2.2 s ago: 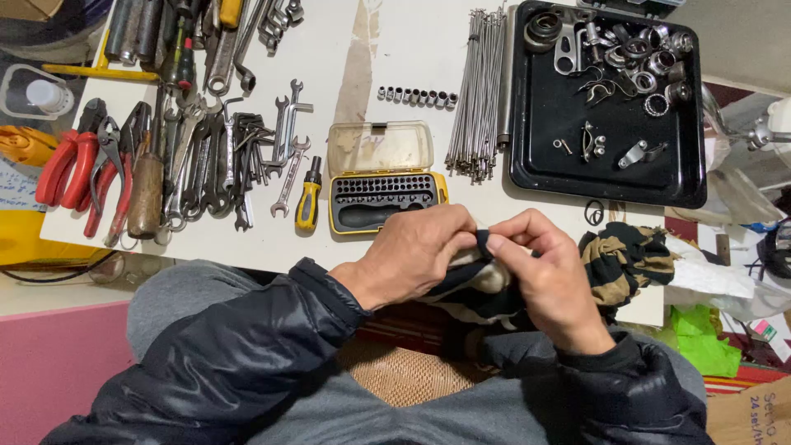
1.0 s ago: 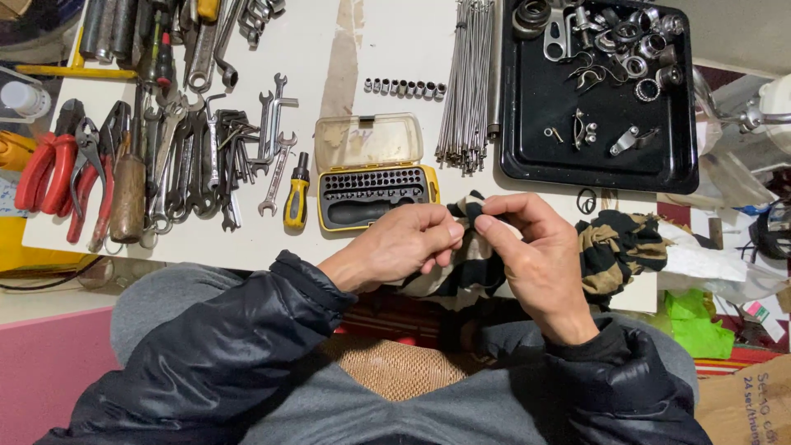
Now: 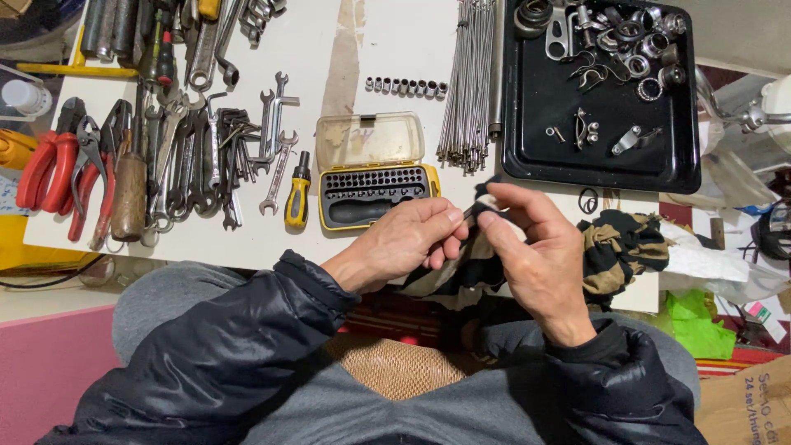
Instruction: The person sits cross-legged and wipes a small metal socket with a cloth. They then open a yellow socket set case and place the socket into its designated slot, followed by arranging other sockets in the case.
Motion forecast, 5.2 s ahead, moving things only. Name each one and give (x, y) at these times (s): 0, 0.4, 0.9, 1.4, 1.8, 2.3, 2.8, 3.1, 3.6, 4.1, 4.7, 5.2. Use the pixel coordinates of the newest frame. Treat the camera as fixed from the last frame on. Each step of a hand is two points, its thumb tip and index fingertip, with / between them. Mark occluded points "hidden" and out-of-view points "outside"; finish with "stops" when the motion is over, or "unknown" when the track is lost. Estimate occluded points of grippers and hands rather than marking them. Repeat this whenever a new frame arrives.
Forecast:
left hand: (459, 213)/(466, 239) (462, 215)/(469, 241) (468, 214)/(474, 242) (472, 218)/(479, 243) (470, 223)/(471, 207) (469, 218)/(477, 209) (460, 216)/(471, 208) (468, 226)/(480, 209) (464, 223)/(479, 207) (465, 222)/(483, 211) (460, 216)/(477, 201) (467, 220)/(476, 206)
right hand: (486, 218)/(494, 181) (479, 219)/(486, 208) (492, 211)/(499, 201) (494, 216)/(507, 189) (485, 216)/(497, 191) (492, 213)/(497, 202) (477, 223)/(480, 216) (489, 218)/(492, 209) (489, 213)/(488, 207) (501, 209)/(502, 201) (518, 200)/(524, 190) (495, 216)/(499, 191)

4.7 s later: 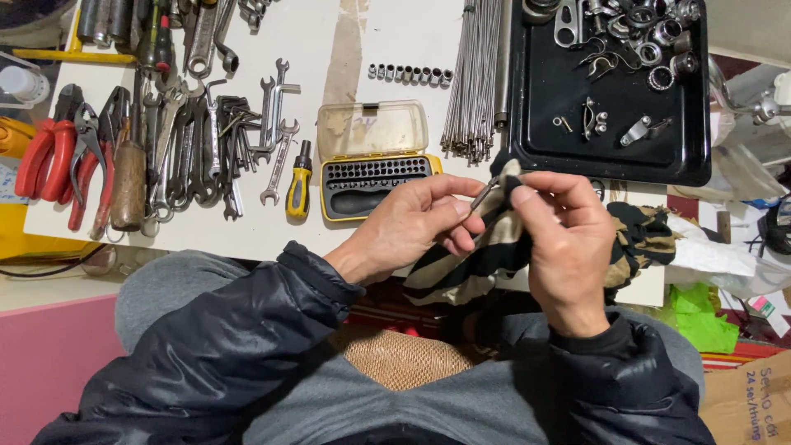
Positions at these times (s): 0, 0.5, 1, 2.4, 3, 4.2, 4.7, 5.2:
black and cream striped cloth: (482, 250) (479, 250) (481, 266) (481, 247) (476, 250) (460, 260) (460, 269) (464, 270)
thin metal rod tool: (480, 198) hidden hidden (457, 190) hidden hidden hidden hidden
left hand: (466, 207)/(483, 192) (472, 211)/(482, 197) (469, 214)/(478, 216) (450, 193)/(454, 197) (466, 209)/(471, 185) (453, 227)/(450, 219) (451, 219)/(444, 233) (448, 230)/(451, 230)
right hand: (525, 192)/(532, 181) (501, 207)/(506, 181) (484, 228)/(485, 211) (521, 209)/(524, 194) (500, 223)/(498, 200) (465, 243)/(469, 218) (467, 246)/(462, 230) (466, 243)/(464, 231)

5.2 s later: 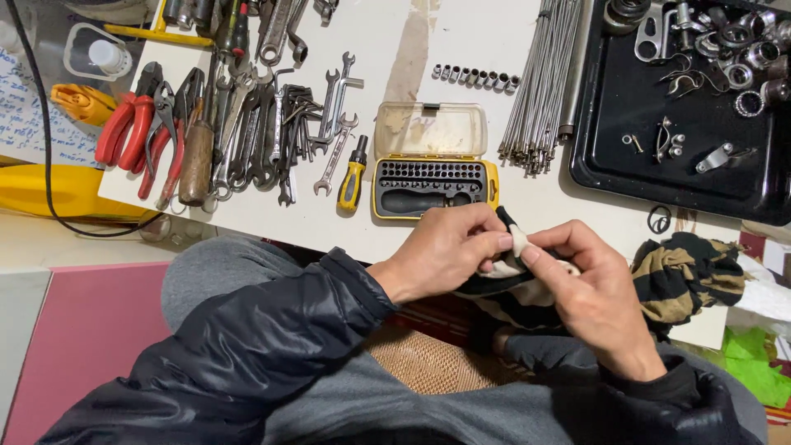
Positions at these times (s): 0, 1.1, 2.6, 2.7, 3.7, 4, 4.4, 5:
black and cream striped cloth: (517, 284) (508, 283) (508, 278) (509, 278) (506, 280) (501, 280) (508, 281) (501, 280)
left hand: (504, 240)/(506, 241) (514, 218)/(497, 257) (518, 223)/(504, 251) (516, 226)/(511, 227) (513, 239)/(510, 242) (515, 230)/(498, 256) (515, 244)/(516, 235) (511, 237)/(498, 257)
right hand: (522, 257)/(521, 243) (529, 256)/(530, 244) (532, 250)/(532, 241) (528, 251)/(528, 238) (540, 259)/(538, 248) (534, 258)/(527, 253) (544, 253)/(539, 241) (535, 257)/(527, 251)

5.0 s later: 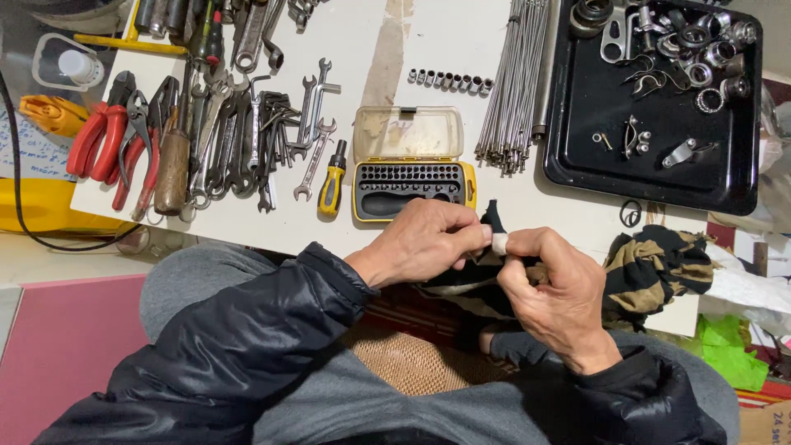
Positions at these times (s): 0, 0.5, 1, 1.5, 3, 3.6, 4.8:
black and cream striped cloth: (482, 277) (498, 280) (499, 257) (492, 268) (489, 276) (495, 285) (498, 276)
thin metal rod tool: hidden hidden (490, 211) hidden hidden hidden (488, 256)
left hand: (490, 234)/(478, 255) (495, 234)/(498, 238) (481, 196)/(478, 208) (494, 214)/(489, 223) (490, 241)/(488, 250) (498, 252)/(495, 252) (477, 261)/(478, 272)
right hand: (513, 253)/(506, 248) (511, 259)/(508, 251) (543, 224)/(543, 212) (508, 241)/(514, 226) (508, 247)/(511, 235) (509, 259)/(508, 249) (509, 257)/(507, 246)

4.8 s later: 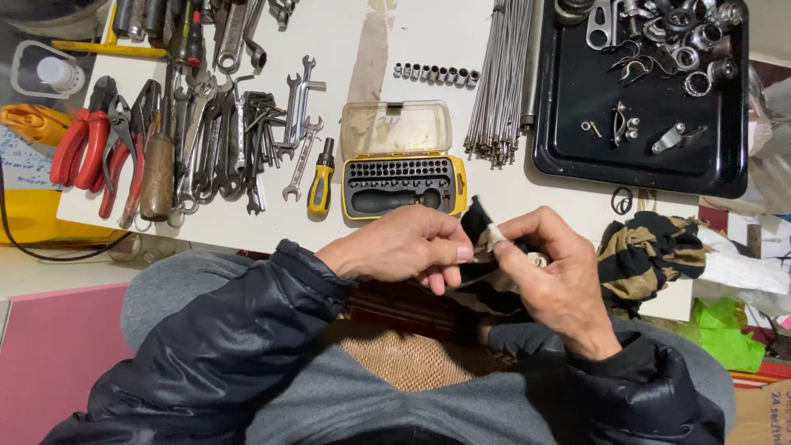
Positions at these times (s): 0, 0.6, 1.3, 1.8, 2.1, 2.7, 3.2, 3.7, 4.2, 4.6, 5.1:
black and cream striped cloth: (489, 269) (478, 266) (483, 267) (482, 268) (484, 267) (485, 268) (483, 266) (471, 270) stops
yellow and black screwdriver handle: (321, 180) (321, 180) (321, 180) (321, 180) (321, 180) (321, 180) (321, 180) (325, 180) (324, 178) (327, 170) (346, 179)
left hand: (468, 255)/(470, 265) (412, 160)/(407, 161) (442, 167)/(430, 162) (439, 168)/(428, 164) (434, 168)/(427, 163) (426, 164)/(429, 159) (371, 105)/(377, 111) (333, 158)/(309, 158) (334, 161)/(309, 163) (336, 150)/(328, 157) (358, 160)/(364, 164)
right hand: (500, 250)/(497, 239) (506, 238)/(506, 230) (515, 241)/(515, 237) (516, 240)/(515, 234) (517, 238)/(515, 232) (520, 233)/(518, 229) (518, 235)/(518, 228) (475, 266)/(481, 229) (470, 265)/(476, 231) stops

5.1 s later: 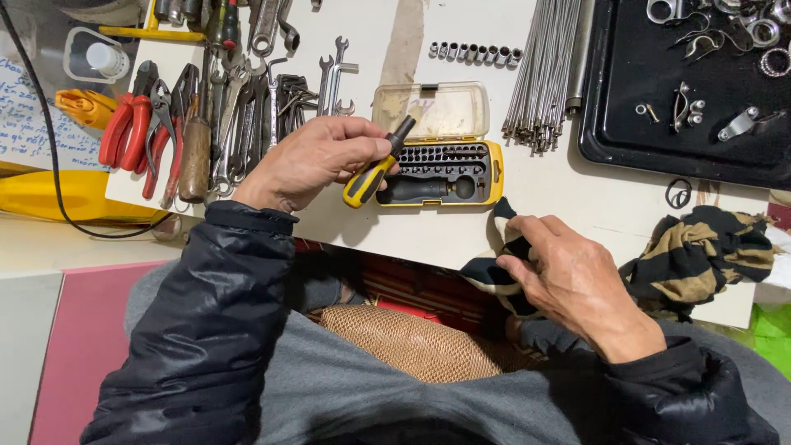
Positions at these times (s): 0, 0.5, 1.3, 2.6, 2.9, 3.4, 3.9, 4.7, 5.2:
black and cream striped cloth: (499, 266) (499, 266) (524, 263) (565, 260) stops
yellow and black screwdriver handle: (376, 166) (424, 187) (359, 100) (356, 120) stops
small chrome socket: (515, 57) (515, 57) (515, 57) (515, 57) (515, 57) (515, 56) (506, 41) (519, 100) (519, 98)
left hand: (388, 146)/(394, 150) (434, 200)/(431, 177) (373, 94)/(354, 78) (363, 55)/(372, 60) (350, 53)/(351, 53) (389, 45)/(384, 56) (401, 54)/(418, 45) (500, 106)/(499, 100) (502, 103)/(489, 106)
right hand: (505, 263)/(511, 228) (506, 265)/(512, 231) (550, 233)/(548, 213) (540, 95)/(560, 81) (517, 66)/(535, 41) (503, 66)/(520, 36) (503, 50)/(509, 22) (502, 122)/(507, 92) (509, 116)/(502, 84)

